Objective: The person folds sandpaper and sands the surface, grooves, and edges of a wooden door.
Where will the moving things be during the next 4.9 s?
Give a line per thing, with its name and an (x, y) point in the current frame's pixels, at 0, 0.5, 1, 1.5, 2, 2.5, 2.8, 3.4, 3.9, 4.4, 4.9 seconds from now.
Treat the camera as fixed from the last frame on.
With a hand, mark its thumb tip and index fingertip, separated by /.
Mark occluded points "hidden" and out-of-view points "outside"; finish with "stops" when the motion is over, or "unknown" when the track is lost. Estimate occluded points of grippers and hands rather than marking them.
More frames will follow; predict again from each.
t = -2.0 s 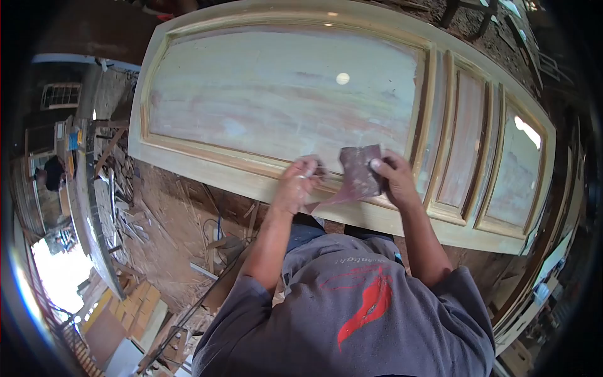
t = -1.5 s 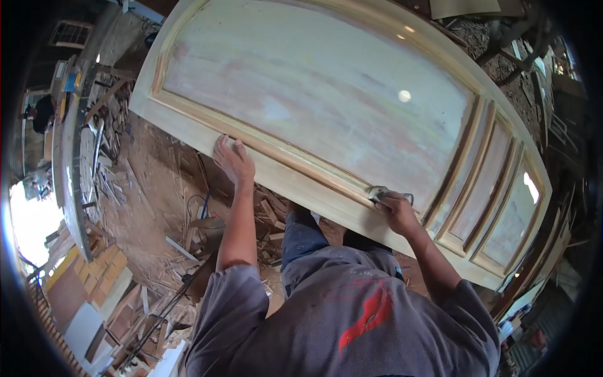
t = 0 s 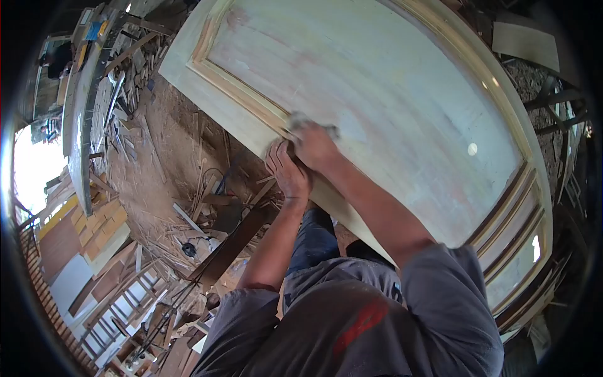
folded sheet of sandpaper: (307, 124) (275, 100) (270, 98) (300, 120) (261, 92) (248, 84) (207, 56) (212, 63) (225, 69) (237, 77) (247, 82)
left hand: (297, 156)/(285, 140) (296, 158)/(279, 139) (301, 158)/(279, 135) (210, 85)/(199, 75) (208, 82)/(196, 72) (208, 84)/(196, 73) (216, 85)/(199, 75) (214, 89)/(200, 76) (211, 87)/(197, 75) (211, 86)/(197, 76) (207, 83)/(196, 72)
right hand: (298, 141)/(296, 138) (261, 115)/(260, 112) (259, 110)/(260, 108) (290, 138)/(286, 130) (249, 102)/(246, 97) (238, 95)/(236, 90) (199, 68)/(201, 68) (205, 73)/(205, 73) (218, 82)/(217, 80) (229, 89)/(229, 88) (238, 96)/(236, 94)

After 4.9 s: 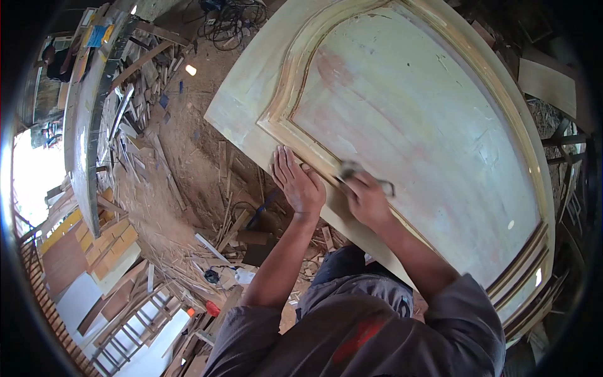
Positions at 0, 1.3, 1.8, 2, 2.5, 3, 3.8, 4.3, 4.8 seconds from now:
folded sheet of sandpaper: (359, 173) (356, 172) (365, 191) (322, 157) (287, 124) (291, 131) (379, 199) (426, 261) (455, 296)
left hand: (305, 166)/(286, 147) (309, 165)/(289, 148) (302, 169)/(287, 150) (296, 174)/(279, 156) (293, 182)/(275, 161) (288, 185)/(271, 162) (323, 173)/(305, 152) (406, 232)/(389, 214) (401, 227)/(388, 212)
right hand: (348, 189)/(345, 187) (338, 188)/(338, 181) (362, 215)/(352, 198) (327, 196)/(314, 175) (297, 164)/(278, 141) (296, 161)/(282, 146) (351, 235)/(359, 208) (402, 290)/(417, 268) (437, 313)/(451, 296)

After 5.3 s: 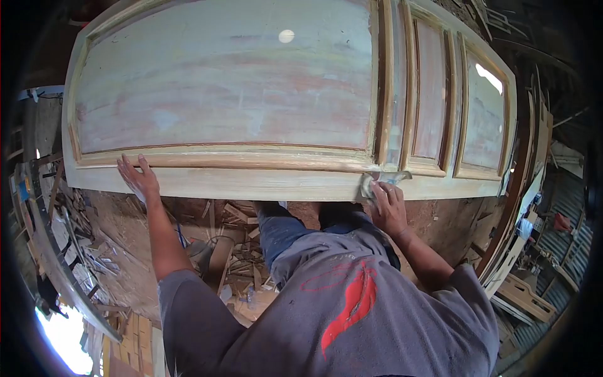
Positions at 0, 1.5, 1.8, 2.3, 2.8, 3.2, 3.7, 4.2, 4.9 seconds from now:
folded sheet of sandpaper: (381, 183) (272, 165) (323, 166) (279, 163) (250, 165) (215, 168) (222, 170) (223, 170) (133, 168)
left hand: (140, 155)/(122, 154) (140, 155)/(122, 154) (140, 155)/(122, 155) (139, 156)/(121, 156) (140, 157)/(123, 157) (138, 158)/(122, 158) (136, 158)/(120, 158) (135, 159)/(121, 159) (99, 184)/(90, 187)
right hand: (370, 206)/(373, 184) (281, 172)/(280, 166) (320, 171)/(321, 168) (278, 169)/(277, 166) (247, 168)/(247, 165) (220, 175)/(214, 172) (230, 175)/(225, 176) (231, 175)/(221, 176) (137, 172)/(133, 170)

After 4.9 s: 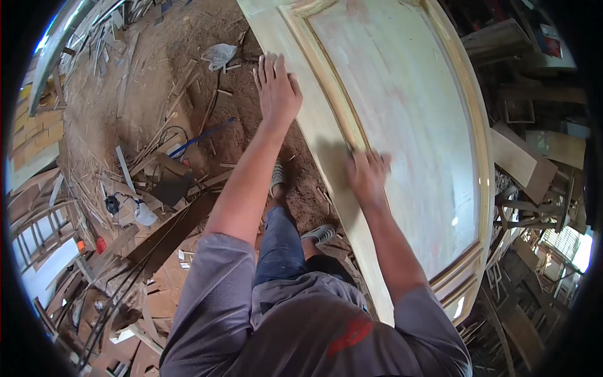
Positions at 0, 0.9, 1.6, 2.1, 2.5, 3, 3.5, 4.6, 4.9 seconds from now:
folded sheet of sandpaper: (353, 152) (347, 140) (288, 21) (283, 15) (300, 42) (348, 141) (348, 139) (378, 250) (361, 231)
left hand: (291, 74)/(278, 54) (268, 27)/(251, 14) (270, 30)/(252, 15) (267, 28)/(251, 12) (272, 34)/(254, 15) (268, 30)/(254, 16) (269, 27)/(254, 14) (373, 251)/(373, 237) (368, 230)/(362, 212)
right hand: (349, 158)/(354, 155) (343, 137)/(343, 133) (284, 23)/(288, 21) (281, 17)/(285, 14) (297, 44)/(300, 41) (346, 145)/(347, 145) (342, 135)/(345, 135) (383, 255)/(388, 242) (368, 234)/(375, 230)

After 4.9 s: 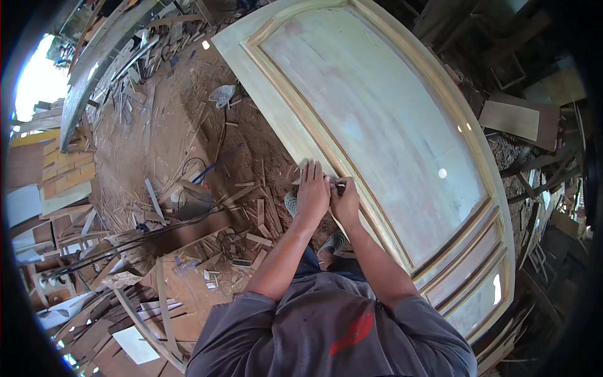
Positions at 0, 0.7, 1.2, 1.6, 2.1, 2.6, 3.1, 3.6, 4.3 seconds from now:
folded sheet of sandpaper: (322, 181) (310, 177) (300, 148) (295, 142) (283, 128) (294, 144) (293, 140) (280, 124) (269, 109)
left hand: (327, 178)/(317, 162) (335, 184)/(318, 167) (346, 168)/(312, 146) (320, 152)/(306, 138) (310, 135)/(298, 121) (321, 155)/(310, 140) (314, 148)/(304, 132) (303, 129)/(292, 114) (292, 117)/(281, 102)
right hand: (331, 184)/(338, 181) (355, 135)/(360, 124) (349, 134)/(360, 121) stops

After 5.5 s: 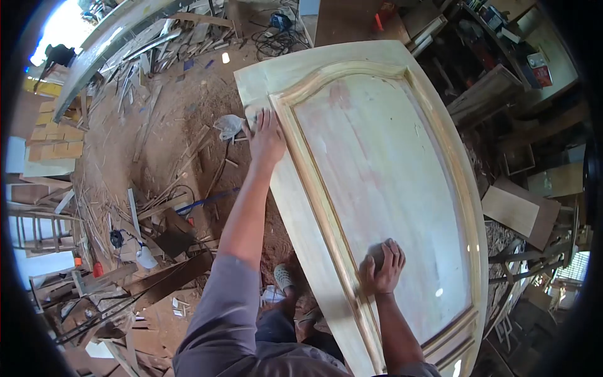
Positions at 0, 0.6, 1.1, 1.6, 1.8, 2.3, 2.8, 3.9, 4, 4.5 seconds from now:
folded sheet of sandpaper: (257, 117) (285, 194) (313, 265) (323, 289) (336, 319) (341, 328) (347, 344) (354, 358) (358, 365) (355, 366)
left hand: (277, 131)/(272, 113) (307, 209)/(300, 189) (334, 280)/(328, 262) (344, 300)/(338, 285) (355, 329)/(352, 315) (359, 337)/(357, 325) (364, 349)/(361, 340) (370, 361)/(367, 354) (372, 370)/(371, 363) (373, 368)/(368, 362)
right hand: (371, 259)/(385, 245) (373, 261)/(386, 247) (376, 311)/(386, 301) (376, 310)/(386, 299) (376, 310)/(385, 300) (378, 320)/(386, 311) (388, 346)/(393, 341) stops

